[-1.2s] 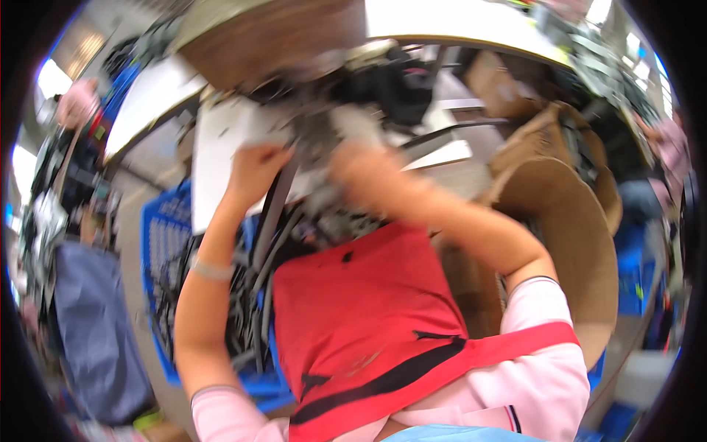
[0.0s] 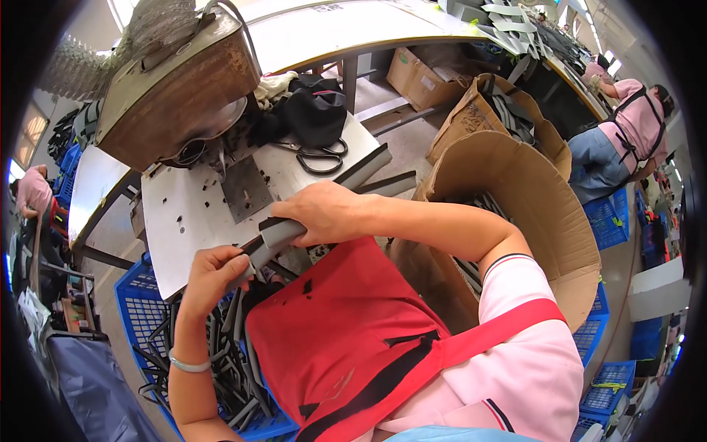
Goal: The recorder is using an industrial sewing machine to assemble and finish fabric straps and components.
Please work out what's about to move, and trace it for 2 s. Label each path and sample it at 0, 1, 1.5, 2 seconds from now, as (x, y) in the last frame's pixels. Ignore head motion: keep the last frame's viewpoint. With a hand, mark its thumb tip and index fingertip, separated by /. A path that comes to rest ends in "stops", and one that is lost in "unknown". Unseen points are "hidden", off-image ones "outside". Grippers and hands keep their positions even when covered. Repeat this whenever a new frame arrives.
bundle of gray fabric straps: (326, 201) (301, 143) (322, 145) (318, 204)
single gray fabric strap: hidden hidden (201, 264) (228, 336)
left hand: (246, 259)/(251, 264) (230, 183)/(232, 186) (219, 199)/(216, 195) (258, 250)/(262, 259)
right hand: (301, 244)/(286, 220) (283, 165)/(271, 141) (296, 168)/(283, 147) (309, 226)/(294, 205)

